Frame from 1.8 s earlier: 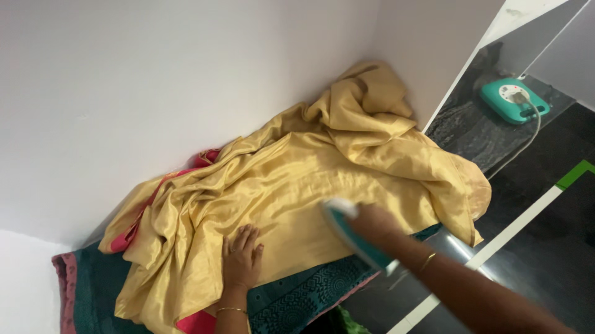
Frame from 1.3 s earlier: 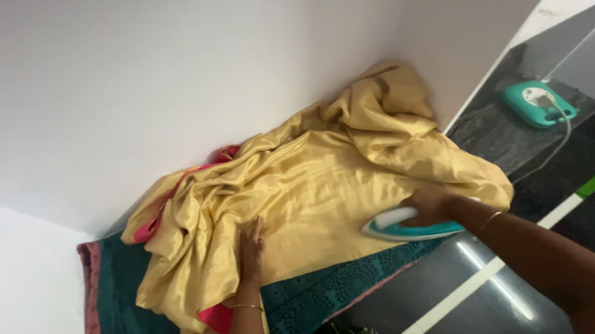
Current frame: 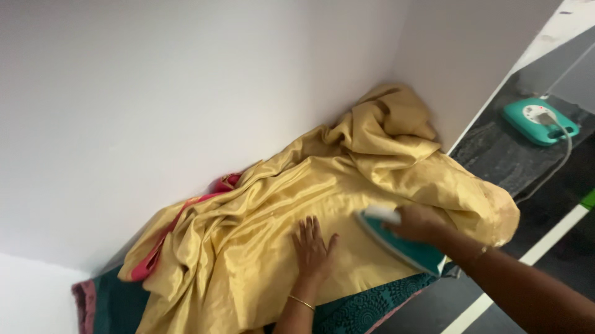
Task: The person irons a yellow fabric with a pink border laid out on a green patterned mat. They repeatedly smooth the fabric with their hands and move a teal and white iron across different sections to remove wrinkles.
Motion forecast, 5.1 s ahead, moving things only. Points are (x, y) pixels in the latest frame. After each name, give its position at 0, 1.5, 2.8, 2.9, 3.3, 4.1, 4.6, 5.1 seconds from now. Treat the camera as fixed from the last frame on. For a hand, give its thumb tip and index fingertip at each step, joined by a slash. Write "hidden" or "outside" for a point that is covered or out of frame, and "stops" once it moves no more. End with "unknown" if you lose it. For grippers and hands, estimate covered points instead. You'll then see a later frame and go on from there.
teal and white iron: (404, 241) (396, 257) (426, 249) (449, 255) outside (527, 135) (520, 154) (520, 154)
yellow fabric with pink border: (321, 213) (307, 217) (324, 212) (322, 208) (350, 215) (350, 215) (349, 208) (326, 218)
left hand: (335, 235)/(309, 217) (326, 256)/(297, 221) (333, 242)/(301, 222) (323, 231)/(297, 216) (467, 216)/(457, 197) (515, 210)/(499, 187) (309, 299)/(305, 272) (329, 268)/(324, 263)
right hand: (386, 226)/(394, 222) (384, 251)/(388, 240) (393, 231)/(402, 226) (400, 234)/(408, 229) (540, 187)/(536, 189) (489, 157)/(508, 144) (388, 261)/(383, 245) (330, 256)/(327, 236)

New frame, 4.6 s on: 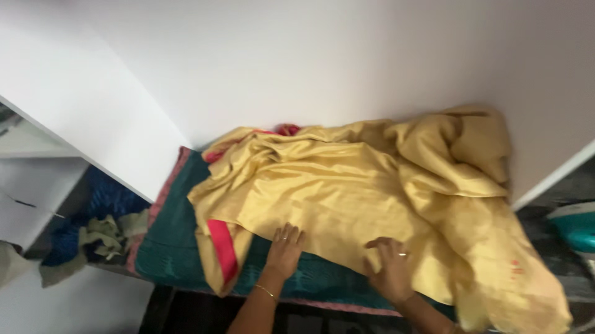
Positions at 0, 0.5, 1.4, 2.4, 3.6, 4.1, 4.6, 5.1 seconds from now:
teal and white iron: (578, 232) (578, 232) (578, 232) (578, 232) (578, 232) (578, 232) outside (339, 236)
yellow fabric with pink border: (358, 199) (338, 196) (337, 195) (331, 185) (343, 212) (332, 205) stops
left hand: (295, 251)/(304, 231) (317, 235)/(318, 230) (207, 283)/(206, 266) (191, 246)/(193, 235) (310, 231)/(285, 219) outside outside (291, 231)/(291, 224)
right hand: (367, 261)/(369, 245) (327, 230)/(334, 215) (399, 235)/(396, 219) (388, 214)/(383, 199) (387, 225)/(392, 211) outside outside (358, 220)/(375, 212)

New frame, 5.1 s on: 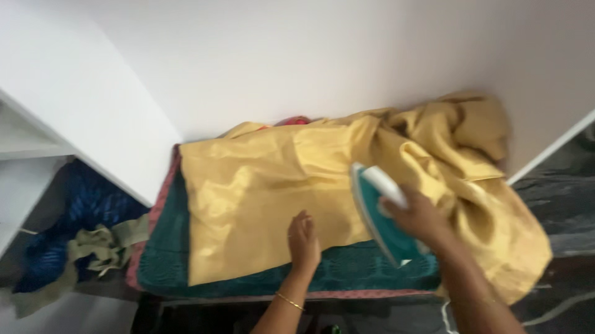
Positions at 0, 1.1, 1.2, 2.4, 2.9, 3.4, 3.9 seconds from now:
teal and white iron: (384, 215) (356, 197) (357, 195) (329, 214) (349, 211) (292, 211) (233, 219)
yellow fabric with pink border: (335, 186) (341, 200) (342, 199) (349, 182) (357, 180) (356, 176) (342, 179)
left hand: (311, 218)/(307, 212) (274, 233)/(259, 218) (275, 234)/(260, 218) (269, 238)/(245, 221) (271, 238)/(246, 220) (195, 238)/(215, 224) (217, 253)/(202, 251)
right hand: (384, 202)/(397, 194) (378, 197)/(387, 192) (378, 200)/(387, 193) (316, 195)/(331, 202) (333, 214)/(343, 205) (280, 215)/(287, 204) (213, 218)/(230, 207)

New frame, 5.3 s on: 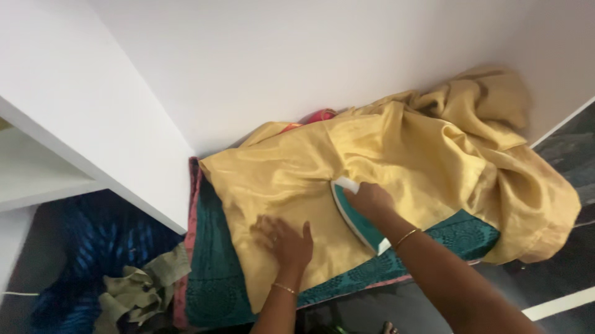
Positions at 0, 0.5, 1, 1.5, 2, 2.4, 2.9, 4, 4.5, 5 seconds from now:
teal and white iron: (358, 217) (392, 234) (410, 234) (375, 198) (441, 192) (418, 208) (370, 193) (409, 203) (407, 198) (345, 166)
yellow fabric with pink border: (372, 172) (382, 177) (386, 176) (398, 162) (388, 176) (391, 171) (385, 153) (373, 174) (385, 162) (387, 149)
left hand: (307, 225)/(276, 219) (344, 224)/(322, 205) (345, 223)/(323, 206) (345, 213)/(319, 205) (371, 208)/(349, 191) (338, 217)/(317, 202) (304, 225)/(274, 212) (307, 233)/(278, 220) (362, 228)/(330, 203) (360, 203)/(325, 180)
right hand: (345, 191)/(361, 195) (377, 211)/(392, 215) (392, 217)/(407, 216) (358, 178)/(371, 176) (425, 169)/(439, 172) (400, 203)/(408, 196) (355, 195)/(358, 183) (396, 182)/(408, 182) (392, 188)/(401, 181) (333, 155)/(340, 147)

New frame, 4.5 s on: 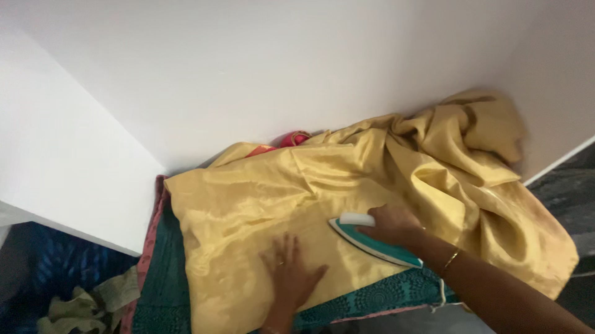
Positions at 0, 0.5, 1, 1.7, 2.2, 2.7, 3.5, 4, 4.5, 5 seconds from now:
teal and white iron: (375, 241) (321, 198) (352, 232) (418, 297) outside outside (582, 197) stops
yellow fabric with pink border: (353, 199) (357, 186) (348, 192) (365, 220) (403, 209) (403, 209) (387, 213) (369, 229) (360, 239) (350, 234)
left hand: (325, 268)/(294, 238) (326, 241)/(293, 212) (322, 244)/(284, 215) (352, 241)/(327, 217) outside outside (322, 279)/(321, 256) outside (224, 260)/(195, 255) (208, 281)/(193, 283)
right hand: (358, 229)/(371, 221) (304, 185)/(315, 176) (332, 222)/(344, 213) (416, 291)/(427, 279) outside outside (417, 244)/(393, 225) (442, 317)/(412, 298) (394, 215)/(423, 198) (437, 228)/(441, 221)

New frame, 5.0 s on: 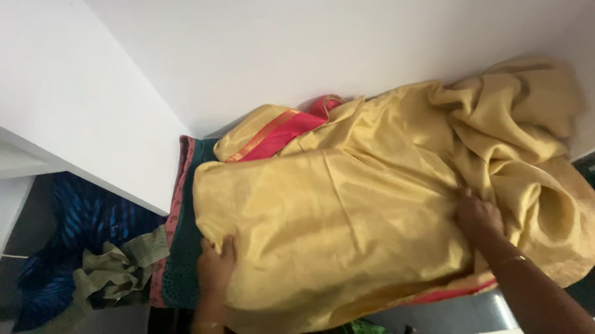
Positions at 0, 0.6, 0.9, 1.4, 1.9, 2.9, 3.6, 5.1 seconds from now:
teal and white iron: outside outside outside outside outside outside outside (318, 183)
yellow fabric with pink border: (377, 204) (363, 191) (352, 179) (325, 154) (305, 167) (369, 187) (425, 175) (368, 167)
left hand: (231, 239)/(216, 241) (196, 180)/(185, 185) (228, 177)/(219, 184) (237, 174)/(216, 168) (191, 150)/(161, 146) (315, 206)/(289, 182) outside (289, 216)/(266, 199)
right hand: (462, 206)/(467, 200) (377, 166)/(384, 153) (297, 148)/(290, 120) (246, 116)/(238, 102) (264, 127)/(263, 122) (409, 205)/(408, 183) outside (300, 162)/(312, 158)

